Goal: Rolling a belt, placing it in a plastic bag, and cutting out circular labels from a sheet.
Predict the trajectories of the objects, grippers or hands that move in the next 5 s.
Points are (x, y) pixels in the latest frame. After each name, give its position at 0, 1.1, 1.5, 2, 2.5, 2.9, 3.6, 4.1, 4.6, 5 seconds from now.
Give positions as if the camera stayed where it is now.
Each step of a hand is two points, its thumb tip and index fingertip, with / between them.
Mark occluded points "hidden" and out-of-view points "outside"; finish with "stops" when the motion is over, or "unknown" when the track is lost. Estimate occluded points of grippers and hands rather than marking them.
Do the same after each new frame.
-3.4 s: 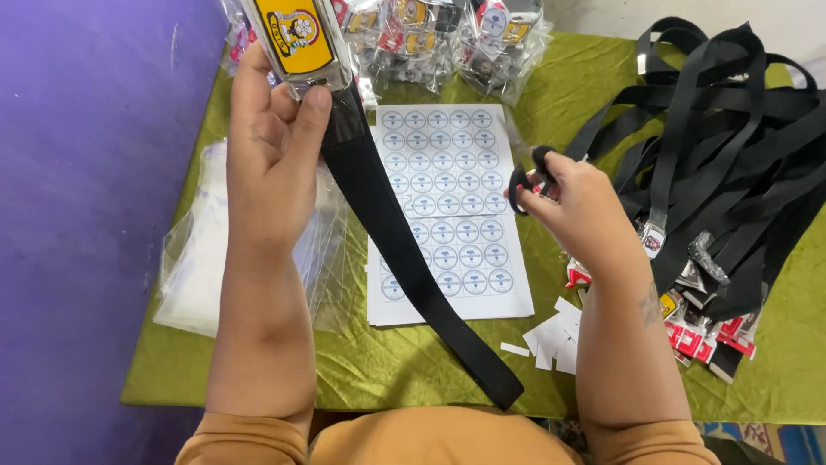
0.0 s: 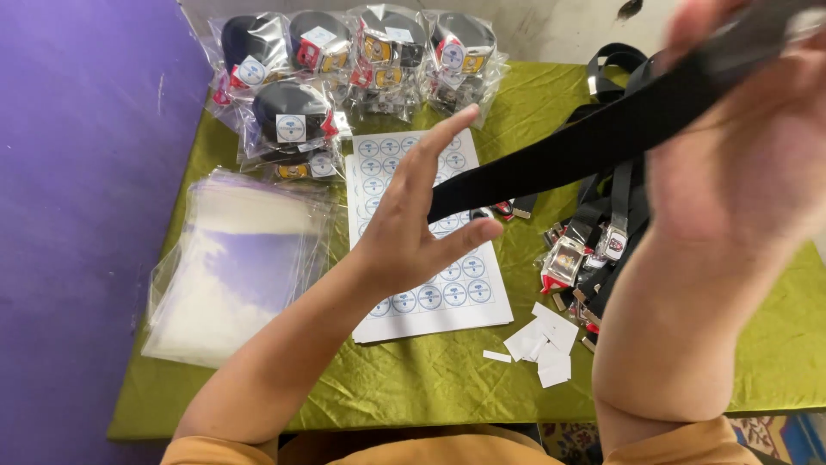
black belt with yellow buckle and red tag: (594, 139) (406, 240) (425, 229) (401, 232) (437, 259) (453, 228) (435, 192) (444, 186) (456, 199) (453, 218)
left hand: (496, 226)/(470, 122) (424, 181)/(424, 159) (436, 197)/(438, 178) (425, 212)/(430, 198) (455, 229)/(437, 158) (453, 209)/(456, 203) (437, 194)/(428, 143) (444, 203)/(428, 139) (454, 217)/(447, 158) (460, 212)/(465, 189)

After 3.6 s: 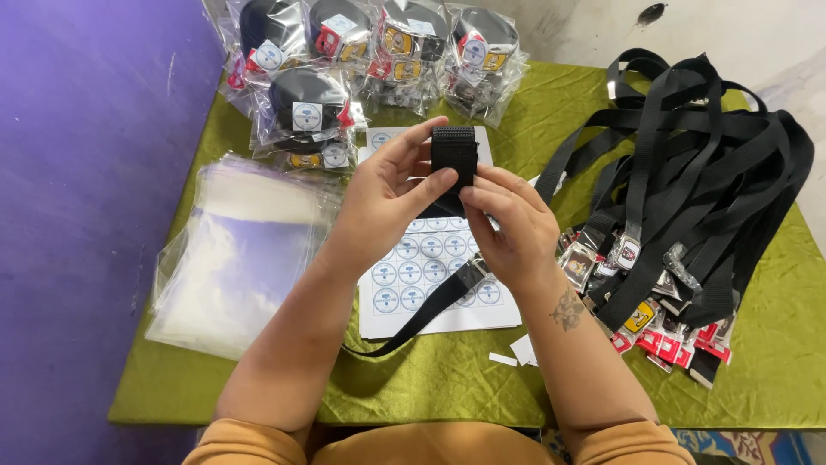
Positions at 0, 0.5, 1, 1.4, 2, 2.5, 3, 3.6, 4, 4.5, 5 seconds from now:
black belt with yellow buckle and red tag: (452, 174) (461, 169) (473, 183) (469, 203) (470, 171) (465, 167) (467, 171) (465, 159) (488, 172) (485, 196) (466, 204)
left hand: (455, 177)/(446, 121) (462, 187)/(448, 116) (472, 202)/(468, 139) (480, 197)/(483, 172) (476, 190)/(461, 123) (465, 186)/(449, 112) (454, 181)/(467, 148) (459, 181)/(449, 108) (483, 196)/(486, 136) (462, 203)/(501, 167) (451, 183)/(462, 162)
right hand: (460, 192)/(463, 190) (477, 181)/(505, 152) (472, 189)/(485, 174) (505, 177)/(509, 182) (505, 184)/(497, 166) (476, 203)/(473, 185) (467, 190)/(471, 179) (477, 193)/(483, 160) (463, 200)/(500, 153) (495, 184)/(486, 152) (477, 184)/(489, 164)

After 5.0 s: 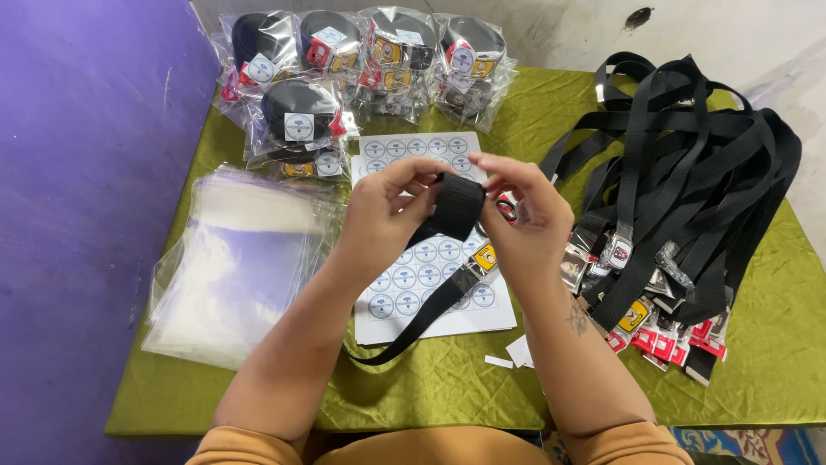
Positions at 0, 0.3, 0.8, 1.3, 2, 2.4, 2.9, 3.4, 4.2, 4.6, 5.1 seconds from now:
black belt with yellow buckle and red tag: (454, 209) (461, 206) (455, 216) (451, 218) (433, 208) (458, 214) (455, 215) (457, 217) (471, 221) (466, 231) (468, 231)
left hand: (440, 189)/(449, 168) (445, 192)/(446, 162) (443, 193)/(448, 173) (446, 214)/(455, 166) (420, 176)/(431, 169) (437, 194)/(445, 154) (438, 202)/(446, 163) (441, 193)/(443, 173) (452, 211)/(460, 160) (456, 206)/(461, 174) (459, 218)/(463, 173)
right hand: (464, 189)/(475, 170) (464, 188)/(474, 175) (459, 193)/(466, 176) (456, 197)/(466, 182) (475, 184)/(470, 160) (462, 192)/(465, 173) (463, 189)/(472, 180) (459, 194)/(471, 179) (465, 197)/(475, 182) (463, 206)/(470, 187) (469, 206)/(479, 185)

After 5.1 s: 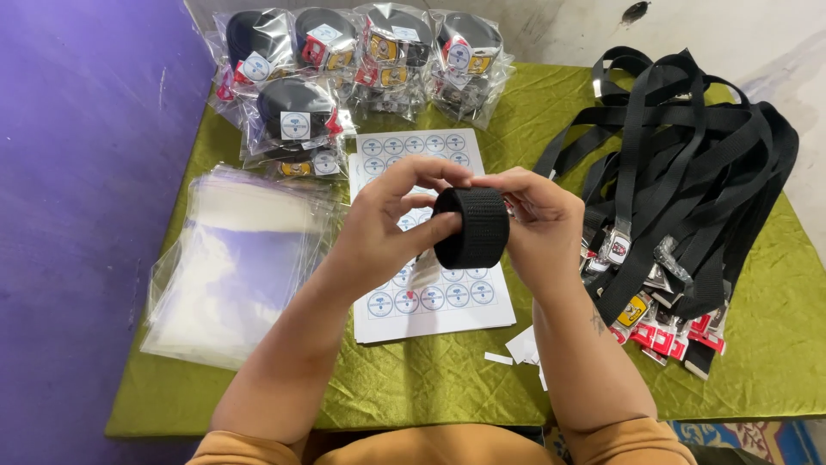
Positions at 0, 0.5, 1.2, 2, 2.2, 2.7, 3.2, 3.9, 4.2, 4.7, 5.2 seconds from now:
black belt with yellow buckle and red tag: (469, 229) (490, 193) (431, 176) (458, 151) (443, 154) (445, 164) (447, 157) (451, 229) (440, 269) (435, 266) (435, 263)
left hand: (460, 215)/(463, 170) (438, 173)/(504, 216) (422, 175)/(428, 123) (434, 180)/(433, 124) (439, 177)/(430, 127) (439, 175)/(414, 118) (444, 188)/(415, 115) (433, 254)/(442, 181) (423, 287)/(421, 227) (408, 267)/(409, 258) (411, 264)/(404, 241)
right hand: (469, 203)/(479, 182) (520, 159)/(522, 163) (452, 200)/(473, 168) (483, 172)/(496, 126) (473, 174)/(481, 132) (447, 205)/(463, 144) (448, 208)/(468, 141) (449, 257)/(447, 186) (448, 284)/(444, 233) (442, 289)/(427, 260) (438, 289)/(420, 265)

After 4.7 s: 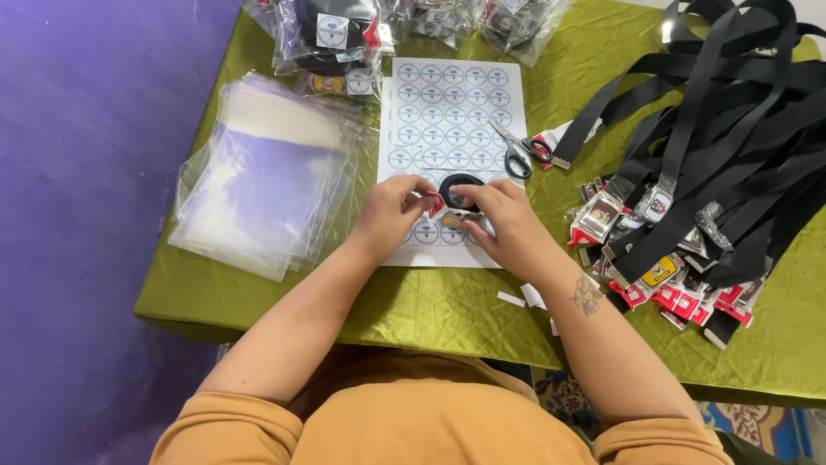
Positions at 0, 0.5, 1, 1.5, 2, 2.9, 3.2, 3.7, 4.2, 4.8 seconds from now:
black belt with yellow buckle and red tag: (460, 199) (460, 196) (461, 196) (501, 170) (537, 152) (514, 160) (506, 166) (531, 151) (521, 161) (524, 161)
clear plastic bag: hidden hidden (286, 180) (328, 162) (388, 160) (429, 136) (434, 123) (452, 82) (439, 122) (447, 126)
left hand: (431, 199)/(433, 190) (435, 194)/(430, 170) (323, 170)/(314, 160) (394, 187)/(404, 181) (458, 198)/(448, 183) (432, 184)/(439, 160) (430, 168)/(439, 162) (419, 134)/(445, 112) (442, 179)/(444, 169) (460, 179)/(463, 161)
right hand: (463, 223)/(452, 189) (459, 224)/(444, 196) (462, 224)/(447, 198) (497, 198)/(490, 167) (540, 175)/(539, 141) (515, 186)/(510, 152) (507, 190)/(499, 160) (529, 175)/(528, 139) (518, 182)/(519, 148) (513, 180)/(522, 147)

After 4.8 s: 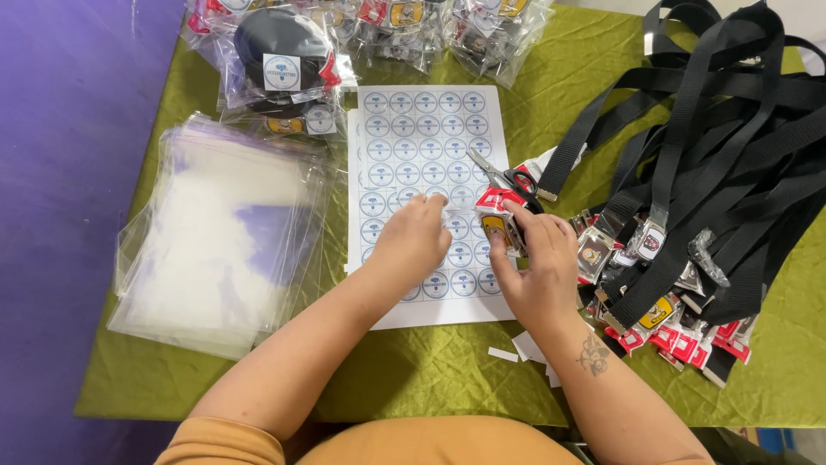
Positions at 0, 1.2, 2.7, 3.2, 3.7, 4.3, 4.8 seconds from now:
black belt with yellow buckle and red tag: (506, 216) (483, 216) (482, 206) (477, 215) (475, 220) (456, 201) (473, 212)
clear plastic bag: (419, 168) (410, 162) (421, 163) (437, 170) (437, 172) (428, 168) (450, 169)
left hand: (437, 227)/(439, 205) (436, 206)/(441, 190) (381, 196)/(363, 192) (458, 225)/(408, 179) (465, 237)/(455, 207) (431, 204)/(438, 206) (478, 249)/(462, 210)
right hand: (495, 235)/(503, 202) (461, 244)/(454, 219) (472, 241)/(471, 214) (466, 253)/(467, 233) (465, 257)/(530, 212) (474, 254)/(486, 245) (478, 253)/(479, 231)

